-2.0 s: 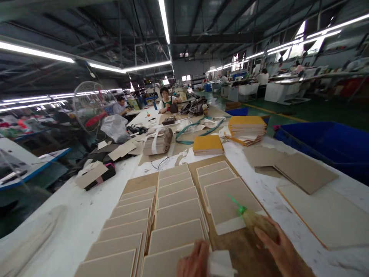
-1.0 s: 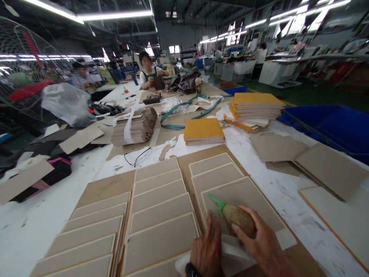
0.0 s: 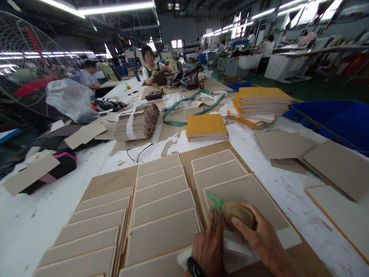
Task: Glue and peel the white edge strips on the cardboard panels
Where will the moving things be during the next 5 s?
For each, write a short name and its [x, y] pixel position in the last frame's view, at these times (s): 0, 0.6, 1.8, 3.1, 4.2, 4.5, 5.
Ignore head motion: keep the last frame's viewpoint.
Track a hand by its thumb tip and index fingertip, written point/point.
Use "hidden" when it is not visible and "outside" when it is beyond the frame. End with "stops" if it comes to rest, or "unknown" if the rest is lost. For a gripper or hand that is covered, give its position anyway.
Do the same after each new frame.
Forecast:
glue squeeze bottle with green nozzle: [237, 214] [253, 211] [248, 211] hidden outside outside outside
bunch of white paper strips: [234, 249] [234, 248] [233, 248] outside hidden hidden hidden
left hand: [219, 245]/[220, 214] [217, 246]/[219, 215] [217, 245]/[219, 214] outside unknown
right hand: [236, 217]/[238, 207] [249, 213]/[254, 205] [245, 212]/[249, 206] unknown

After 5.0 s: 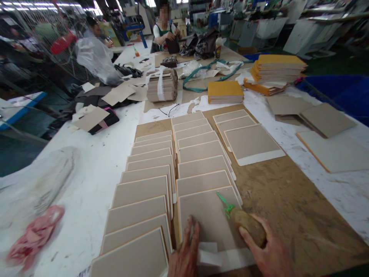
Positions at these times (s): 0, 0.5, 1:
glue squeeze bottle with green nozzle: [247, 225] [216, 224] [205, 203]
right hand: [244, 228]/[249, 217] [215, 227]/[217, 214] [204, 209]/[207, 196]

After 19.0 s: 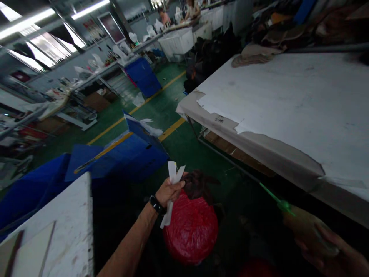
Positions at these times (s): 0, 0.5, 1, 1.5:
glue squeeze bottle with green nozzle: [306, 229] [252, 196] [255, 185] [259, 201]
bunch of white paper strips: [174, 181] [180, 180] [193, 171] [198, 177]
dark brown rag: [198, 186] [204, 179] [217, 173] [222, 183]
left hand: [186, 183]/[187, 175] [194, 180]/[195, 175] [208, 171]/[206, 169] [215, 175]/[208, 184]
right hand: [311, 229]/[299, 223] [255, 189]/[240, 190] [258, 178]/[247, 180] [259, 191]/[250, 198]

